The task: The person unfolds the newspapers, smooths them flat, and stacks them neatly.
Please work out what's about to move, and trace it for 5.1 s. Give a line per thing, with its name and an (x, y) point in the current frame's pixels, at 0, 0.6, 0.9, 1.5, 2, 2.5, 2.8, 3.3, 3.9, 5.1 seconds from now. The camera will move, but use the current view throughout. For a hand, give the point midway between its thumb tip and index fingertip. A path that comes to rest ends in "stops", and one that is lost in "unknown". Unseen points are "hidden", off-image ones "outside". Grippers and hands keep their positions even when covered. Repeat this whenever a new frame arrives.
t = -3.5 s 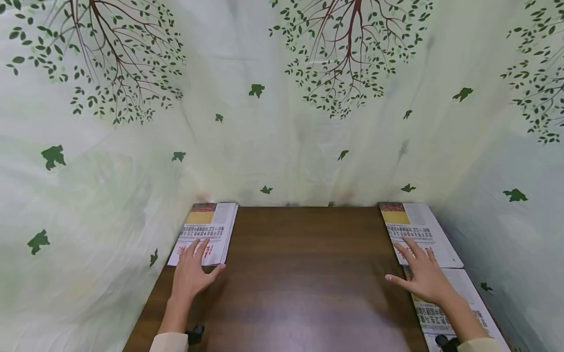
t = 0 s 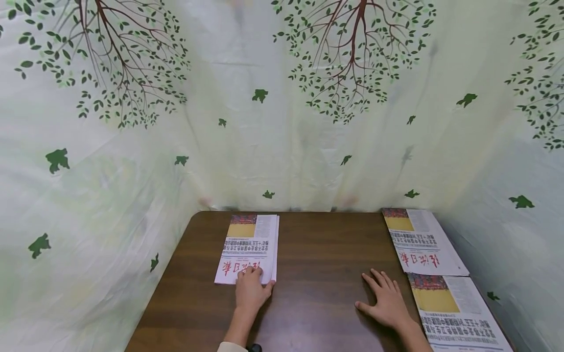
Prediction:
Chinese newspaper: (249, 248) (271, 252) (283, 254) (300, 260) (309, 262) (308, 263) (308, 263) (308, 264) (314, 268) (310, 269)
left hand: (259, 278) (282, 283) (294, 287) (310, 294) (320, 297) (324, 293) (322, 292) (319, 291) (307, 284) (275, 280)
right hand: (350, 287) (350, 287) (350, 288) (323, 289) (328, 290) (326, 291) (327, 290) (326, 290) (327, 290) (335, 293)

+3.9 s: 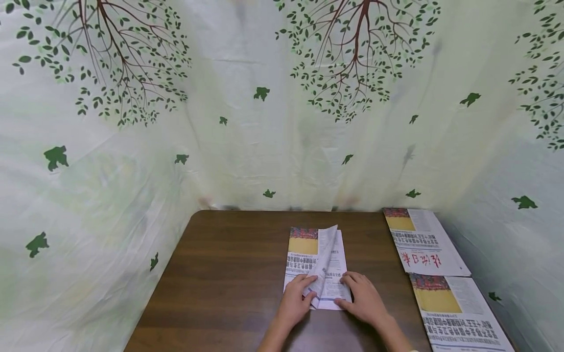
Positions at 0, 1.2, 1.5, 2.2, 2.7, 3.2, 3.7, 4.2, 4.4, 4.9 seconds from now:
Chinese newspaper: (316, 268) (312, 269) (311, 270) (304, 272) (304, 271) (305, 272) stops
left hand: (308, 284) (276, 280) (270, 280) (255, 283) (251, 283) (241, 281) (239, 284) stops
right hand: (328, 291) (336, 294) (339, 295) (342, 296) (345, 295) (348, 295) stops

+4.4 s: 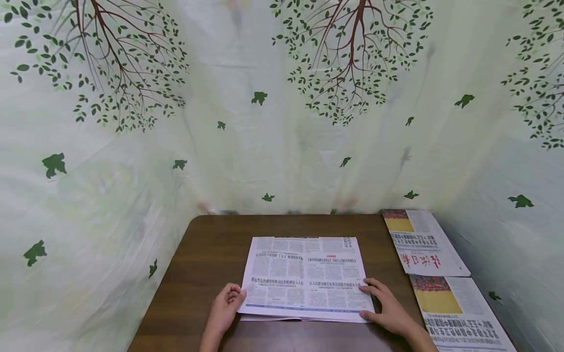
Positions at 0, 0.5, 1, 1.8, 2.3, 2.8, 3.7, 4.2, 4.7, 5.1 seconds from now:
Chinese newspaper: (304, 278) (305, 279) (306, 280) (306, 283) (307, 285) (310, 289) (314, 292) (313, 297) (315, 298) (315, 293)
left hand: (236, 290) (239, 293) (240, 297) (236, 292) (238, 293) (238, 294) (247, 278) (246, 279) (244, 276) (244, 272)
right hand: (350, 298) (352, 299) (352, 300) (360, 295) (358, 290) (360, 286) (366, 286) (362, 284) (365, 281) (366, 279)

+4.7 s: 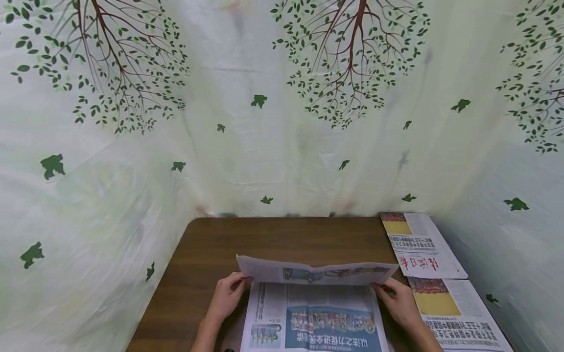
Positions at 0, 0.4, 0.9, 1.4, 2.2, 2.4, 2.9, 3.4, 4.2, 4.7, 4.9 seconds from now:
Chinese newspaper: (315, 301) (315, 296) (315, 297) (314, 295) (313, 280) stops
left hand: (243, 278) (242, 275) (242, 268) (244, 263) (247, 261) (247, 258) (246, 265) (249, 265) (253, 269) (261, 279) (261, 279)
right hand: (364, 284) (365, 282) (363, 281) (361, 273) stops

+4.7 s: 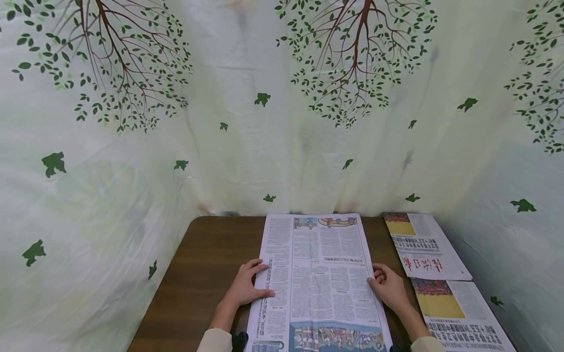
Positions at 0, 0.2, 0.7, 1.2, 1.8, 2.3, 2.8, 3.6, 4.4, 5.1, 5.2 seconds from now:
left hand: (264, 278) (263, 278) (263, 278) (264, 278) (267, 284) (287, 284) (306, 285) (327, 291) (355, 291) stops
right hand: (362, 272) (362, 273) (363, 289) (370, 300) (369, 299) (369, 298) (368, 293) (366, 293) (363, 295) stops

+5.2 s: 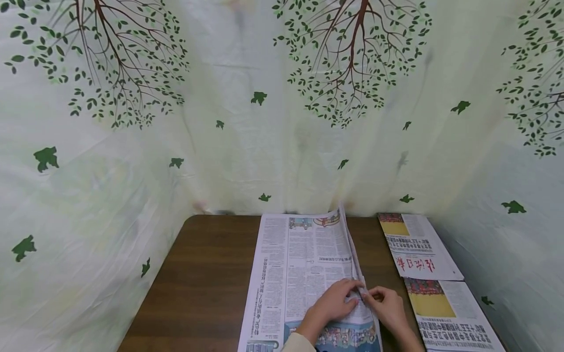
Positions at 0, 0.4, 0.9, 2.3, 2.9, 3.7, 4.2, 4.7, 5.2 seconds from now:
left hand: (352, 292) (349, 290) (345, 286) (336, 287) (324, 285) (308, 282) (295, 282) (283, 282) (269, 282)

